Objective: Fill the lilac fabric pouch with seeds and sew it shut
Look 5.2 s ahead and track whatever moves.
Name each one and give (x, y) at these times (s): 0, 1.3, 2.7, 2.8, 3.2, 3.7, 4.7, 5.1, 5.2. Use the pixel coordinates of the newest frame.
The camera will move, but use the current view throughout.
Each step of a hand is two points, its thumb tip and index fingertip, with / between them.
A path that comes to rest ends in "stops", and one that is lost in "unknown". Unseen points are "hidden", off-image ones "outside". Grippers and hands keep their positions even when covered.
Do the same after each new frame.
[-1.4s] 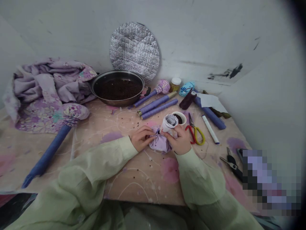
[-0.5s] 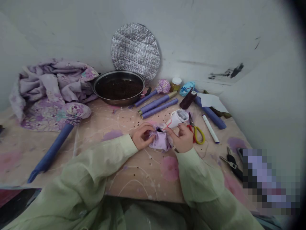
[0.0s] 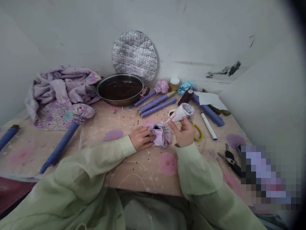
white paper funnel: (181, 113) (185, 111) (185, 111) (185, 111) (185, 111) (187, 110) (185, 112) stops
left hand: (155, 144)/(156, 138) (130, 112)/(126, 115) (129, 137)/(132, 136) (137, 141)/(139, 140) (132, 157)/(136, 161) (130, 131)/(132, 131) (146, 148)/(147, 144) (157, 135)/(160, 133) (158, 134)/(159, 135)

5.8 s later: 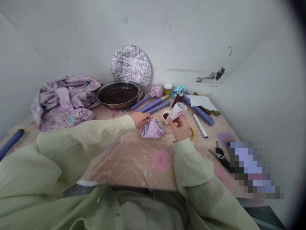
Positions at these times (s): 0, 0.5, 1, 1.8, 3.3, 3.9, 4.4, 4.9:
lilac fabric pouch: (151, 130) (145, 123) (154, 131) (149, 133) (148, 133) (147, 131) (149, 133) (149, 133)
left hand: (150, 121)/(150, 124) (149, 118)/(146, 115) (152, 129)/(148, 126) (145, 128)/(147, 125) (147, 125)/(147, 122) (144, 121)/(143, 122) (142, 121)/(141, 124) (142, 125)/(143, 121)

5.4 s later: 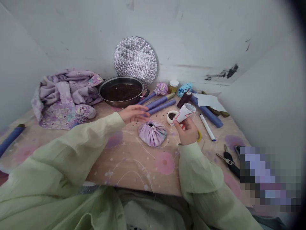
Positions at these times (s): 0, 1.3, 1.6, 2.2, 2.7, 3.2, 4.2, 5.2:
lilac fabric pouch: (153, 134) (153, 134) (153, 135) (148, 136) (147, 137) (145, 138) (147, 134) (149, 136)
left hand: (146, 114)/(148, 110) (146, 127)/(147, 125) (146, 127)/(146, 126) (145, 128)/(143, 127) (145, 138)/(148, 124) (138, 137)/(141, 133) (145, 129)/(144, 128) (143, 134)/(143, 132)
right hand: (175, 122)/(177, 116) (177, 118)/(189, 110) (170, 121)/(177, 112) (152, 132)/(152, 129) (153, 136)/(149, 121) (148, 140)/(147, 128) (149, 141)/(144, 136) (188, 108)/(189, 109)

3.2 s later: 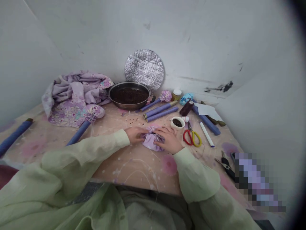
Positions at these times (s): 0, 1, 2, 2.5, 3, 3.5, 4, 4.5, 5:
lilac fabric pouch: (153, 139) (157, 135) (157, 138) (157, 138) (157, 138) (157, 139) (156, 141) (157, 138) (160, 136)
white paper funnel: (186, 119) (186, 119) (186, 114) (177, 115) (159, 118) (158, 124) (167, 120) (182, 116) (188, 117)
left hand: (144, 139)/(147, 135) (152, 131)/(151, 131) (150, 136)/(149, 135) (173, 127)/(177, 114) (163, 126)/(160, 120) (159, 133)/(159, 126) (152, 132)/(150, 132) (153, 129)/(150, 130) (157, 125)/(154, 127)
right hand: (155, 142)/(153, 131) (156, 143)/(152, 137) (191, 115)/(191, 117) (179, 119)/(179, 120) (179, 124)/(179, 116) (158, 136)/(160, 126) (161, 128)/(162, 124) (173, 125)/(175, 120) (177, 127)/(178, 123)

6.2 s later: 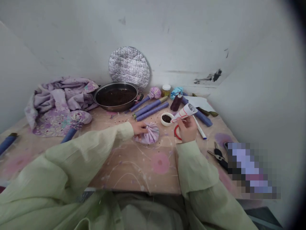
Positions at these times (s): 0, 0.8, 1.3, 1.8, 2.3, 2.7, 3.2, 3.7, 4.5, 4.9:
lilac fabric pouch: (148, 134) (145, 123) (146, 123) (149, 130) (149, 126) (133, 127) (126, 175) (125, 176) (119, 176) (120, 182)
white paper funnel: (185, 112) (194, 115) (190, 120) (190, 122) stops
left hand: (150, 133)/(148, 134) (145, 117)/(143, 121) (145, 121)/(143, 120) (150, 126)/(148, 126) (150, 120)/(149, 122) (131, 121)/(128, 123) (125, 171)/(112, 176) (126, 178)/(114, 182) (118, 176)/(106, 182) (120, 184)/(106, 189)
right hand: (178, 118)/(180, 117) (192, 121)/(196, 119) (195, 120)/(201, 115) (184, 119)/(186, 116) (162, 128)/(159, 124) (158, 143)/(158, 145) (150, 136)/(148, 136) (140, 121)/(139, 120) (135, 137)/(136, 138) (142, 130)/(141, 128)

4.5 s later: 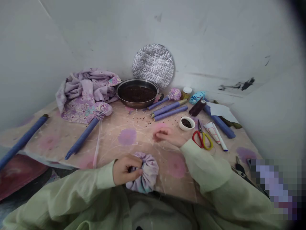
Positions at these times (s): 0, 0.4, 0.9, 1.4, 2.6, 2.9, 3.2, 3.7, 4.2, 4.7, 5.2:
lilac fabric pouch: (144, 172) (144, 178) (145, 179) (146, 180) (146, 181) (142, 174) (164, 141) (169, 141) (170, 140) (168, 140) (166, 137)
sewing needle with thread: hidden hidden (175, 134) (178, 132) (165, 116) (173, 119) (179, 127) (187, 129) (186, 132) (189, 131) (190, 130)
left hand: (143, 172)/(130, 175) (145, 180)/(131, 182) (146, 185)/(132, 185) (147, 188)/(133, 187) (147, 187)/(132, 187) (144, 164)/(129, 169) (171, 133)/(158, 139) (174, 137)/(167, 138) (180, 141)/(169, 139) (168, 129)/(167, 127) (167, 126)/(166, 122)
right hand: (157, 136)/(156, 137) (164, 131)/(161, 128) (176, 135)/(175, 137) (177, 134)/(175, 136) (167, 119)/(164, 116) (177, 121)/(174, 118) (183, 129)/(178, 126) (189, 130)/(186, 128) (189, 133)/(187, 132) (191, 132)/(189, 131) (192, 132)/(191, 130)

